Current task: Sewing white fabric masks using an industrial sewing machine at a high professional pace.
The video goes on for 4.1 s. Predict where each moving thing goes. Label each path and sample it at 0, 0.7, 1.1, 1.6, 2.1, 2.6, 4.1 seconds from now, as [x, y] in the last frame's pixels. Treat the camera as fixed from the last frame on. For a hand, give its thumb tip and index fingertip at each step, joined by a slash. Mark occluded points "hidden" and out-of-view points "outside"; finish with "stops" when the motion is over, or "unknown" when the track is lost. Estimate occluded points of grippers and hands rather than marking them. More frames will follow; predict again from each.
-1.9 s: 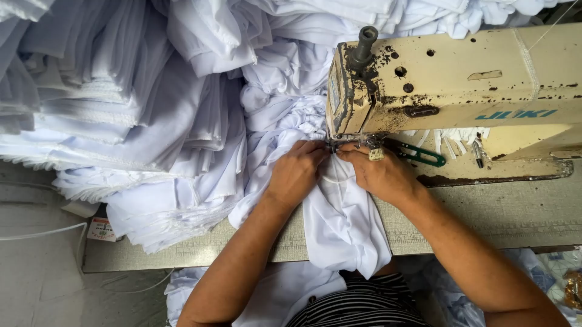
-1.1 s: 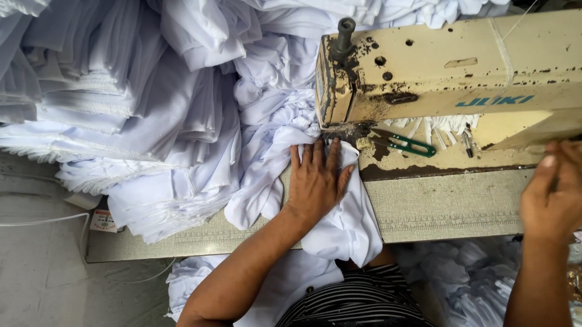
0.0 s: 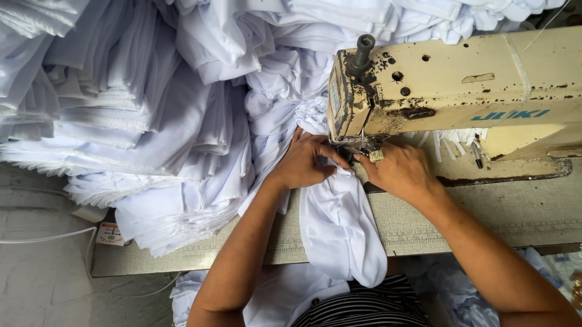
green thread snips: [356, 154] [418, 172] stops
white fabric mask piece: [340, 223] [342, 208] [342, 208] [342, 208] [342, 208] [338, 190] [281, 201]
bunch of sewn white masks: [282, 125] [285, 149] [298, 199] [317, 209] hidden outside hidden
left hand: [336, 171]/[350, 163] [295, 147]/[278, 102] [313, 195]/[282, 165] [319, 194]/[291, 156] outside/[365, 319] outside [336, 188]/[333, 180]

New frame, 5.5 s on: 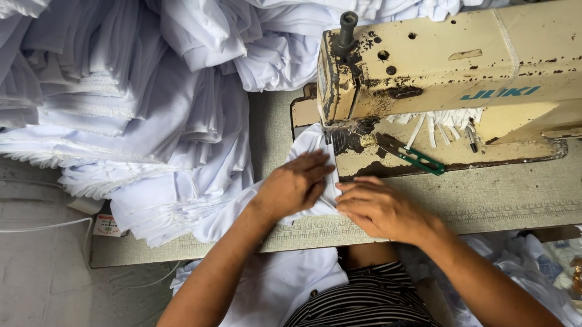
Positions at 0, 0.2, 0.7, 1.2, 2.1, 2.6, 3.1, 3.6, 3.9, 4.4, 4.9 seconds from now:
white fabric mask piece: [284, 182] [291, 171] [294, 169] [288, 190] [275, 178] [291, 167] [278, 189] [281, 194] [276, 185] [286, 165] [276, 192]
left hand: [323, 182]/[332, 172] [315, 164]/[322, 153] [312, 189]/[311, 180] [340, 228]/[330, 232] [326, 184]/[333, 176] [299, 179]/[299, 168] [341, 226]/[329, 220] [349, 239]/[327, 237] [329, 200]/[337, 188] [303, 172]/[308, 164] [333, 208]/[326, 203]
right hand: [346, 213]/[336, 209] [342, 187]/[333, 185] [331, 197]/[326, 176] [352, 230]/[349, 233] [343, 206]/[333, 203] [332, 181]/[323, 167] [351, 235]/[350, 240] [349, 245]/[342, 239] [345, 236]/[335, 231] [340, 170]/[327, 166] [344, 249]/[336, 239]

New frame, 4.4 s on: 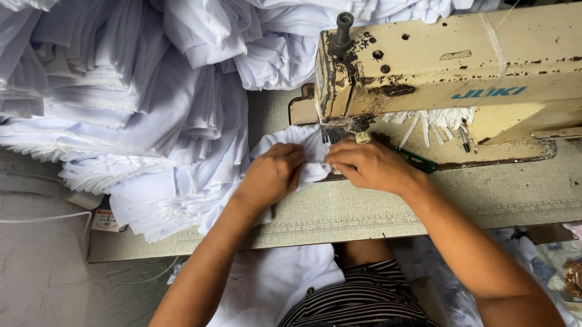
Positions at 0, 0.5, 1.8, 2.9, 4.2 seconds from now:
white fabric mask piece: [286, 159] [277, 185] [276, 178] [270, 145] [270, 145]
white fabric mask piece: hidden hidden hidden [307, 277] [283, 325]
left hand: [303, 168]/[307, 160] [331, 202]/[325, 197] [326, 185]/[334, 179] [329, 281]/[310, 271] outside/[218, 322]
right hand: [339, 166]/[326, 162] [341, 242]/[334, 232] [343, 211]/[333, 207] [325, 292]/[320, 253] outside

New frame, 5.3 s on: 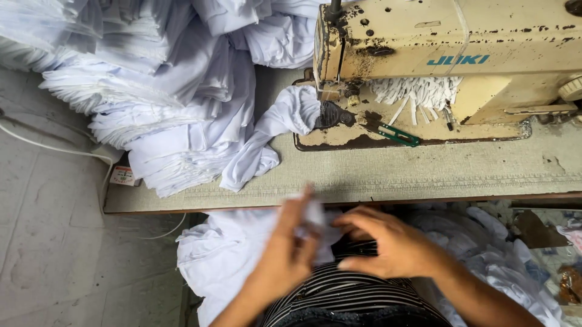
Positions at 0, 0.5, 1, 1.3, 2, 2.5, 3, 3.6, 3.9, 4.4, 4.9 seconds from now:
white fabric mask piece: [311, 229] [341, 180] [335, 170] [336, 168] [333, 166] [333, 166] [333, 166] [333, 166] [333, 166] [333, 166] [336, 175]
white elastic strip: hidden hidden hidden [416, 101] [347, 167] [292, 167] [286, 165] [305, 188] [308, 197] [307, 194] [326, 146]
left hand: [308, 237]/[306, 190] [318, 133]/[319, 138] [306, 99]/[304, 92] [302, 98]/[300, 82] [295, 189]/[314, 173] [217, 190]/[214, 183] [196, 175]/[189, 168] [258, 170]/[256, 158] [315, 177]/[314, 156] [314, 168]/[318, 151] [316, 118]/[318, 118]
right hand: [344, 260]/[336, 226] [345, 129]/[349, 139] [361, 107]/[375, 106] [408, 99]/[419, 100] [396, 167]/[389, 158] [378, 154]/[378, 146] [378, 155]/[375, 149] [360, 164]/[351, 157] [315, 179]/[315, 173] [317, 167]/[315, 162] [324, 120]/[324, 121]

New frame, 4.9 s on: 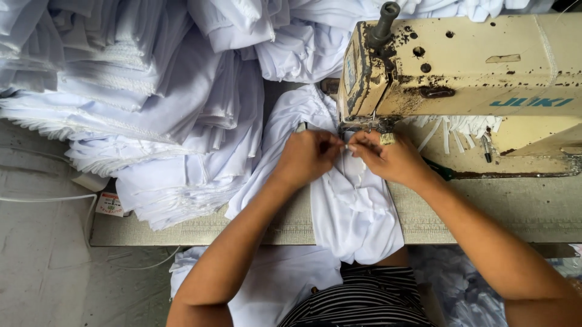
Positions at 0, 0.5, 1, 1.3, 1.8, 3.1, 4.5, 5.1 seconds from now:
green thread snips: [431, 166] [431, 166] [431, 166] [431, 166] [431, 166] [413, 140] [426, 155] [426, 155]
white fabric mask piece: [355, 204] [354, 206] [354, 206] [354, 203] [355, 203] [336, 206] [303, 184] [292, 191]
white elastic strip: [350, 182] [346, 199] [349, 191] [344, 173] [345, 175] hidden hidden hidden
left hand: [339, 148]/[341, 146] [338, 153]/[338, 151] [330, 158]/[343, 153] [324, 149]/[333, 146] [330, 141]/[335, 141] [341, 158]/[342, 149] [281, 209]/[300, 182] [328, 193]/[332, 161]
right hand: [349, 151]/[349, 151] [354, 153]/[355, 153] [368, 160]/[356, 161] [362, 149]/[348, 148] [366, 148]/[354, 145] [414, 142]/[409, 132] [333, 243]/[337, 236] [360, 236]/[361, 246]

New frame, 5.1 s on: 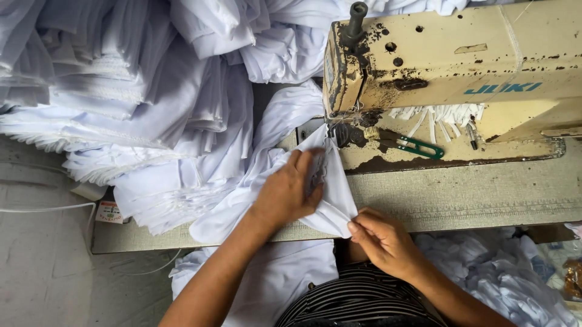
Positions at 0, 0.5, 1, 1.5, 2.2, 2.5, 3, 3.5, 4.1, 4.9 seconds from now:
white fabric mask piece: [286, 189] [285, 189] [294, 199] [290, 184] [289, 173] [285, 173] [293, 189] [284, 179] [301, 159] [312, 188]
left hand: [319, 188]/[321, 157] [338, 236]/[327, 227] [348, 260]/[346, 238] [325, 188]/[338, 175] [302, 165]/[304, 152] [337, 219]/[341, 203] [347, 247]/[345, 233] [338, 205]/[321, 205] [311, 157]/[320, 147] [338, 177]/[326, 167]
right hand: [351, 227]/[354, 237] [359, 219]/[352, 232] [356, 235]/[343, 220] [346, 226]/[337, 221] [333, 167]/[323, 156] [330, 224]/[329, 211] [356, 225]/[351, 211] [348, 232]/[344, 227] [342, 174]/[333, 171] [337, 244]/[339, 234]

